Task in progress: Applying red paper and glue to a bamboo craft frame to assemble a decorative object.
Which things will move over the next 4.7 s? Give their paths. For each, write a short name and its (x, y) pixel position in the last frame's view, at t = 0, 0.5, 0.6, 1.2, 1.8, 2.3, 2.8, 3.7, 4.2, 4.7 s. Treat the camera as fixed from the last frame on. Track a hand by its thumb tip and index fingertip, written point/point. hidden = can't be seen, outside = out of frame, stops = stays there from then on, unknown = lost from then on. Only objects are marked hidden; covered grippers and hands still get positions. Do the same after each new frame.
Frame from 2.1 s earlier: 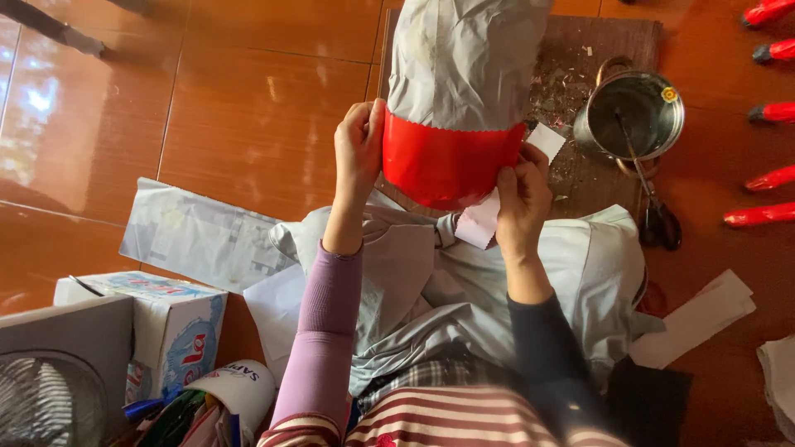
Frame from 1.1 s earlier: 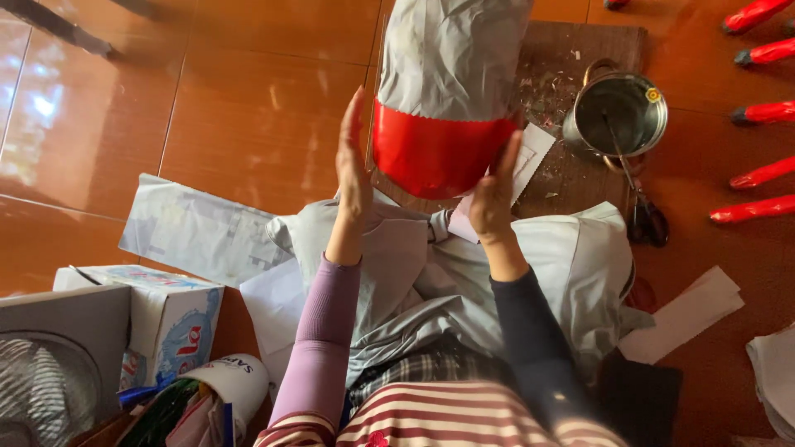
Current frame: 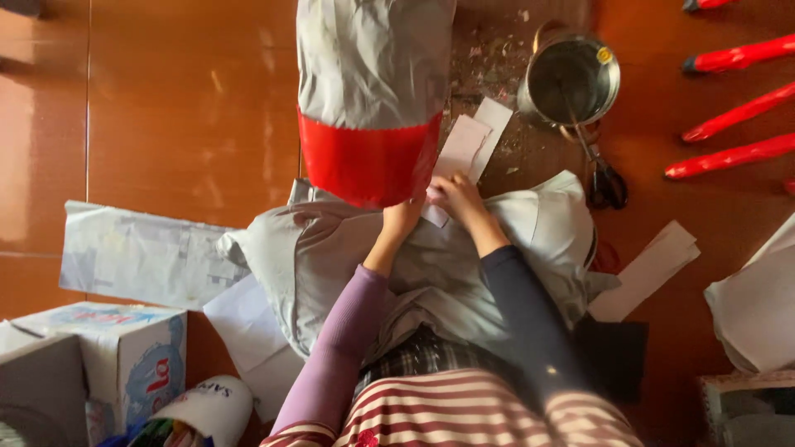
thin glue brush: (576, 128) (576, 128) (574, 103) (534, 125) (533, 116) (476, 155) (459, 177) (483, 196) (462, 154) (468, 152)
red paper strip with white back: (458, 151) (455, 175) (453, 171) (446, 171) (441, 168) (445, 165) (446, 169) (448, 158) (447, 167) (443, 167)
left hand: (424, 192)/(418, 184) (427, 191)/(423, 178) (425, 190)/(421, 182) (420, 195)/(417, 190) (422, 187)/(430, 182) (424, 190)/(433, 185) (427, 189)/(433, 180) (422, 173)/(441, 176) (431, 192)/(444, 191) (428, 193)/(439, 190)
right hand: (431, 202)/(440, 182) (471, 183)/(478, 160) (522, 144)/(527, 136) (520, 159)/(521, 149) (513, 161)/(513, 152) (494, 188)/(487, 172) (481, 206)/(474, 190) (499, 232)/(496, 212) (478, 183)/(472, 163) (482, 185)/(477, 167)

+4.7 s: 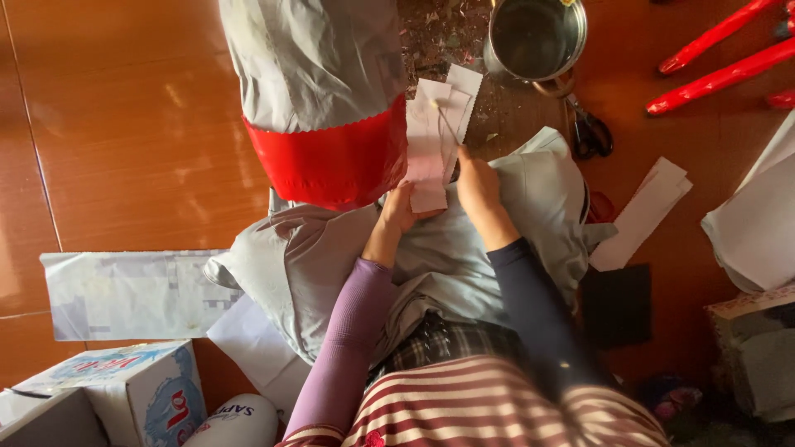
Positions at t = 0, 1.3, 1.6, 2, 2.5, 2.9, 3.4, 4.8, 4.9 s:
thin glue brush: (450, 129) (550, 76) stops
red paper strip with white back: (425, 151) (409, 237) (395, 246) (367, 216) (318, 114) (332, 113) (342, 111) (327, 109) (327, 109)
red paper strip with white back: hidden hidden hidden hidden (396, 243) (396, 243) (396, 243) (427, 131) (429, 133)
left hand: (414, 181)/(425, 175) (416, 236)/(404, 217) (392, 268)/(390, 261) (270, 239)/(263, 228) (172, 86)/(212, 116) (215, 83)/(237, 121) (263, 98)/(273, 108) (275, 169)/(281, 175) (317, 183)/(319, 185)
right hand: (466, 164)/(459, 146) (427, 227)/(429, 219) (420, 231)/(417, 203) (488, 153)/(482, 150) (449, 78)/(441, 108) (440, 94)/(430, 116) (423, 102)/(424, 68) (401, 188)/(403, 164) (403, 196)/(408, 168)

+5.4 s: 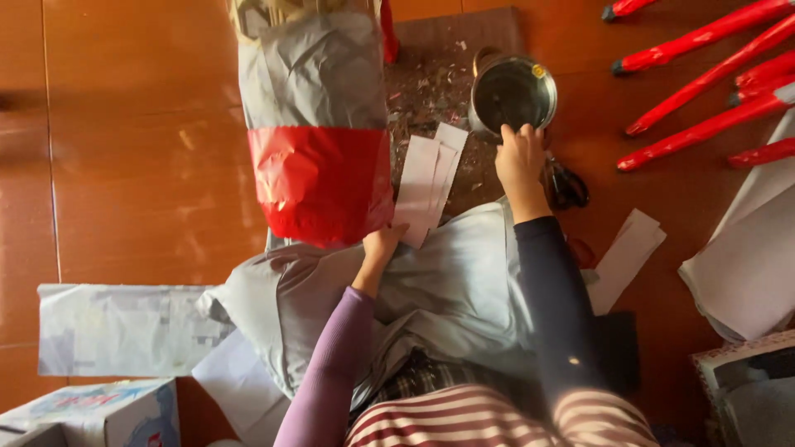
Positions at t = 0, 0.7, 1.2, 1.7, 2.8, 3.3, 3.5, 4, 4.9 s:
thin glue brush: (511, 120) (489, 135) (429, 169) (445, 250) (426, 164) (440, 159) (487, 122) (517, 158) (517, 158)
red paper strip with white back: (416, 186) (416, 178) (415, 188) (411, 200) (411, 182) (413, 184) (413, 190) (406, 207) (404, 336)
left hand: (405, 224)/(390, 221) (407, 226)/(409, 217) (404, 210)/(409, 207) (394, 204)/(409, 195) (402, 212)/(415, 205) (402, 214)/(415, 208) (401, 212)/(415, 210) (401, 222)/(410, 211) (408, 320)/(409, 270)
right hand: (500, 142)/(500, 128) (493, 157)/(485, 151) (446, 190)/(436, 178) (464, 268)/(455, 254) (442, 192)/(434, 178) (459, 189)/(451, 172) (496, 156)/(493, 143) (434, 245)/(426, 241) (419, 285)/(417, 286)

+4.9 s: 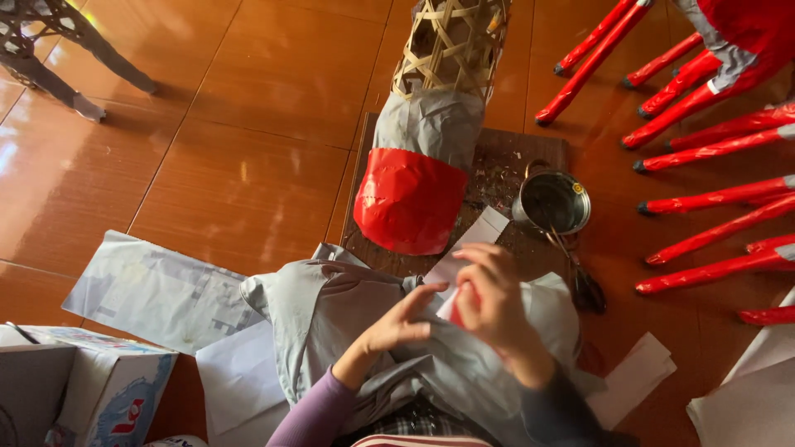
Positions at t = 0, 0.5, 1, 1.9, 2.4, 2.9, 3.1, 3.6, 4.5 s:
thin glue brush: (563, 247) (563, 247) (563, 247) (563, 247) (563, 247) (563, 247) (563, 247) (563, 247) (532, 210)
red paper strip with white back: (460, 302) (465, 287) (421, 146) (428, 144) (425, 149) (425, 141) stops
red paper strip with white back: (470, 246) (470, 246) (470, 246) (470, 246) (470, 246) (470, 246) (470, 246) (477, 231) (469, 224)
left hand: (434, 333)/(445, 290) (399, 303)/(402, 294) (336, 105)/(349, 129) (361, 137)/(367, 124) (363, 154)/(377, 137) (358, 139)/(375, 127) (333, 159)/(343, 166) (440, 276)/(430, 258) (440, 275)/(429, 267)
right hand: (468, 283)/(466, 284) (524, 275)/(514, 270) (501, 170)/(487, 165) (479, 181)/(490, 149) (472, 184)/(475, 156) (463, 169)/(467, 149) (472, 207)/(474, 195) (506, 222)/(511, 219) (524, 239)/(517, 234)

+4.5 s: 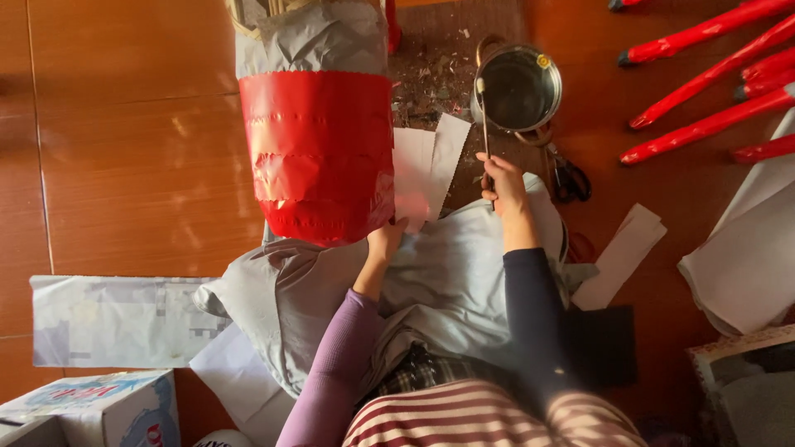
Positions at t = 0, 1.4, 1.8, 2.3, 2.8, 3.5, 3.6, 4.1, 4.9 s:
thin glue brush: (484, 133) (433, 227) (446, 217) (420, 161) (429, 163) (507, 138) stops
red paper strip with white back: (412, 176) (407, 172) (404, 171) (409, 184) (411, 188) (408, 195) (408, 202) (396, 257) (298, 46)
left hand: (407, 219)/(393, 213) (384, 191)/(396, 182) (386, 192)/(401, 184) (402, 210)/(418, 209) (402, 216)/(417, 211) (403, 215)/(414, 213) (402, 215)/(416, 216) (388, 256)/(383, 244) (182, 8)/(213, 50)
right hand: (486, 159)/(477, 154) (459, 258)/(453, 241) (471, 248)/(466, 231) (431, 186)/(428, 171) (442, 191)/(437, 179) (434, 235)/(429, 222) (426, 237)/(420, 229) (421, 251)/(411, 250) (393, 45)/(388, 64)

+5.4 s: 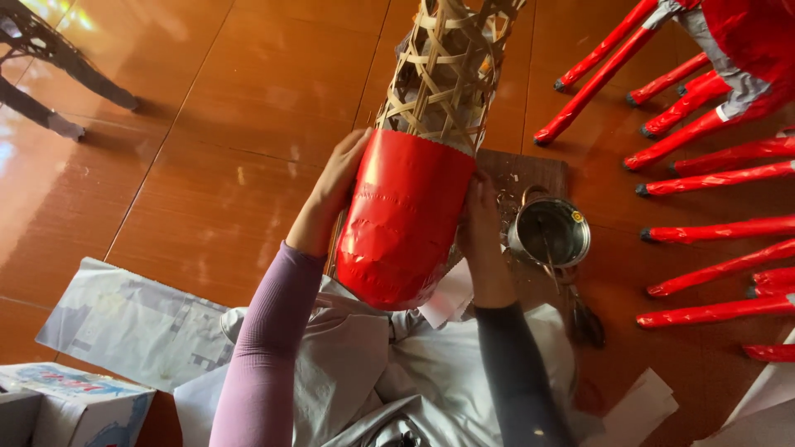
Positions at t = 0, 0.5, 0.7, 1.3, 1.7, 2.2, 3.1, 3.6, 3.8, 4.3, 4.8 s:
thin glue brush: (551, 264) (551, 264) (551, 264) (551, 264) (557, 228) (546, 254) (485, 259) (481, 285) (491, 293) (485, 262) (472, 246)
red paper strip with white back: (450, 296) (450, 296) (450, 296) (450, 296) (450, 296) (493, 265) (474, 259) (471, 235) (472, 231) (472, 240) (465, 260)
left hand: (367, 130)/(379, 143) (362, 133)/(373, 127) (371, 139)/(391, 137) (376, 138)/(403, 141) (334, 262)/(342, 265) (451, 301)/(439, 282) (450, 287)/(455, 273) (450, 283)/(457, 273) (450, 281)/(458, 275) (446, 275)/(456, 277) (442, 289)/(456, 294)
right hand: (475, 182)/(466, 171) (489, 189)/(495, 158) (476, 189)/(482, 158) (477, 192)/(485, 160) (531, 245)/(541, 237) (540, 279)/(547, 268) (500, 283)/(495, 267) (501, 322)/(495, 307) (506, 329)/(502, 315) (505, 311)/(500, 287) (476, 278)/(476, 264)

